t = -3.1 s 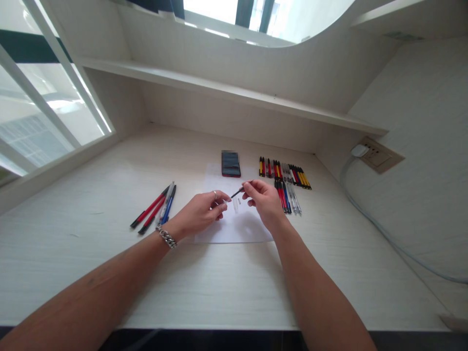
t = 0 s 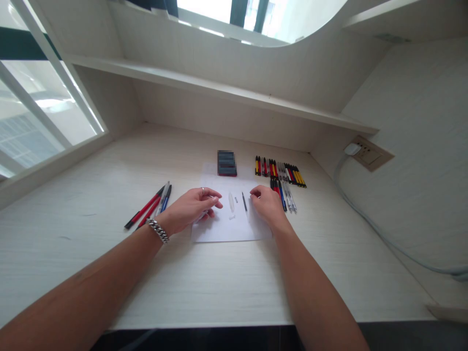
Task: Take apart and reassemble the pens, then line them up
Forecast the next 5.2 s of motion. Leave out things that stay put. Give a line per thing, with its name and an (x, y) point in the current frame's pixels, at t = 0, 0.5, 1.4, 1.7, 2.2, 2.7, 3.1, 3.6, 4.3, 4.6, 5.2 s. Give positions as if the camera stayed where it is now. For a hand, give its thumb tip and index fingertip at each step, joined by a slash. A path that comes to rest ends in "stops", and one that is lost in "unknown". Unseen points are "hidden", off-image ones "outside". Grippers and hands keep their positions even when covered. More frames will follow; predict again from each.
clear retractable pen (main body): (205, 214) (208, 207) (212, 198) (210, 203) (210, 203) (212, 199) (213, 197) (219, 193) (221, 197) (222, 197) (217, 194)
small clear pen clip: (233, 217) (233, 217) (233, 217) (233, 217) (233, 217) (233, 217) (232, 214) (234, 198) (229, 194) hidden hidden
left hand: (222, 199)/(222, 199) (221, 200)/(222, 196) (220, 194)/(220, 191) (215, 188)/(214, 188) (194, 176)/(191, 183) (217, 200)/(212, 200) (215, 197)/(212, 200) (217, 194)/(218, 199) (220, 202)/(226, 200) (222, 201)/(225, 199) (220, 196)/(221, 195)
right hand: (254, 196)/(250, 195) (256, 190)/(253, 191) (250, 192)/(246, 194) (252, 191)/(249, 193) (267, 183)/(265, 187) (252, 191)/(248, 192) (235, 213)/(230, 212) (237, 200)/(231, 198) (232, 194)/(230, 192) (237, 194)/(234, 189) (249, 199)/(249, 201)

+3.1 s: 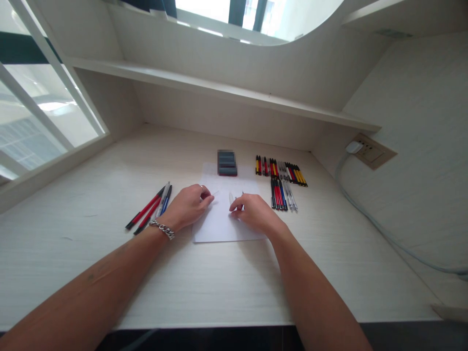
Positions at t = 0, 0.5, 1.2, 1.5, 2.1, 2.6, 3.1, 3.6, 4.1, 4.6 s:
clear retractable pen (main body): (213, 197) (219, 192) (221, 197) (221, 197) (216, 194) (217, 194) (221, 198) stops
black pen clicker: hidden hidden hidden hidden (248, 200) (250, 199) (234, 193) (234, 194) (226, 199) hidden
small clear pen clip: (231, 214) (233, 197) (228, 194) hidden hidden hidden hidden hidden hidden hidden
left hand: (215, 196)/(212, 200) (216, 194)/(218, 198) (220, 201)/(226, 199) (221, 201)/(225, 199) (220, 195)/(221, 195) (220, 196)/(221, 195) (221, 201)/(225, 199) (222, 204)/(227, 202) (223, 205)/(228, 203) (222, 201)/(224, 199)
right hand: (235, 212)/(230, 212) (237, 199)/(231, 198) (231, 194)/(229, 192) (236, 193)/(233, 189) (249, 199)/(249, 200) (255, 200)/(253, 203) (239, 192)/(233, 193) (242, 191)/(234, 193) (231, 198)/(225, 196) (244, 198)/(246, 200)

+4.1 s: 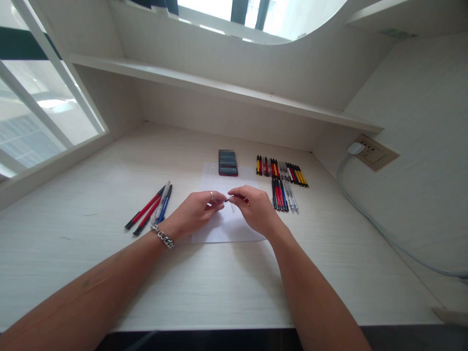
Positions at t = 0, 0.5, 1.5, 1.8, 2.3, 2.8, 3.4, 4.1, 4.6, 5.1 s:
black ink refill: hidden (243, 202) (245, 198) (254, 179) (236, 187) (235, 189) (231, 189) stops
small pen spring: (238, 200) (238, 200) (238, 200) (238, 200) (238, 200) (238, 200) (238, 200) (237, 197) (239, 189) (250, 181)
right hand: (233, 198)/(227, 197) (245, 198)/(247, 201) (253, 203)/(251, 203) (252, 180)/(251, 178) (230, 192)/(230, 194) (230, 193)/(224, 196) (238, 201)/(236, 197) (239, 196)/(239, 195) (238, 192)/(238, 193) (253, 183)/(250, 181)

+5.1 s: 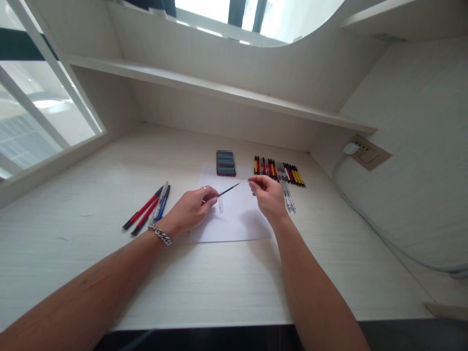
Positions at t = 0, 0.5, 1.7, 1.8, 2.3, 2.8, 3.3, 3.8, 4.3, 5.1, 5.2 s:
clear tapered pen barrel: (221, 205) (221, 205) (253, 181) (255, 180) (250, 179) (242, 183) (239, 186) (232, 195) stops
right hand: (250, 183)/(247, 181) (247, 186)/(242, 186) (249, 181)/(250, 175) (256, 177)/(258, 173) (255, 175)/(258, 173) (242, 181)/(245, 179) (238, 184)/(240, 182) (235, 188)/(238, 196) (235, 191)/(235, 193) (234, 196)/(233, 200) (234, 196)/(233, 201)

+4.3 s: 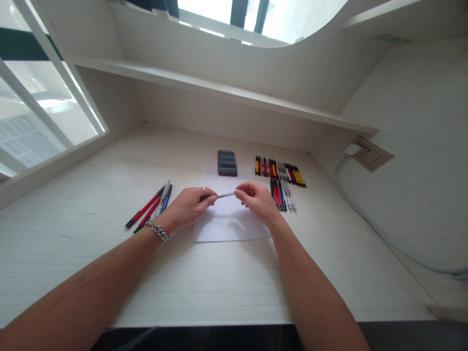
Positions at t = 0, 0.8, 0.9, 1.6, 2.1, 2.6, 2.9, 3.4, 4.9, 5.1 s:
clear retractable pen (main body): (222, 196) (220, 198) (221, 197) (219, 192) (271, 192) (271, 191) (260, 193) (243, 189) (236, 192) (239, 191)
left hand: (217, 198)/(218, 201) (217, 200)/(218, 199) (216, 200)/(218, 199) (225, 203)/(222, 189) (221, 203)/(220, 201) (199, 197)/(208, 191) (202, 200)/(205, 191) (209, 205)/(213, 202) (211, 207)/(216, 205) (212, 208)/(217, 205)
right hand: (236, 191)/(237, 193) (235, 196)/(234, 199) (235, 196)/(234, 201) (227, 202)/(219, 193) (293, 166)/(276, 185) (296, 165)/(276, 184) (274, 168)/(260, 185) (230, 187)/(231, 189) (226, 191)/(223, 193) (229, 189)/(226, 192)

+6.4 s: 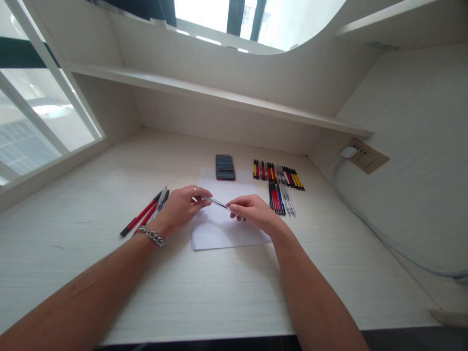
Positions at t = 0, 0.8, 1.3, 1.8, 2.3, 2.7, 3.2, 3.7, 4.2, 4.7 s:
clear retractable pen (main body): (216, 202) (301, 196) (295, 202) stops
clear retractable pen: (162, 198) (162, 198) (162, 198) (162, 198) (162, 198) (157, 207) (207, 192) (229, 208) stops
left hand: (211, 202)/(212, 198) (216, 212)/(219, 207) (218, 214)/(219, 208) (213, 207)/(213, 204) (164, 197)/(157, 201) (166, 205)/(154, 212) (204, 196)/(202, 197) (225, 211)/(223, 209) (212, 198)/(213, 200) (216, 203)/(217, 202)
right hand: (232, 206)/(227, 212) (298, 188)/(297, 189) (294, 198)/(294, 200) (295, 196)/(294, 199) (242, 209)/(237, 210) (240, 212)/(235, 212) (249, 206)/(244, 208) (251, 205)/(246, 206) (249, 204)/(244, 203) (238, 209)/(236, 207)

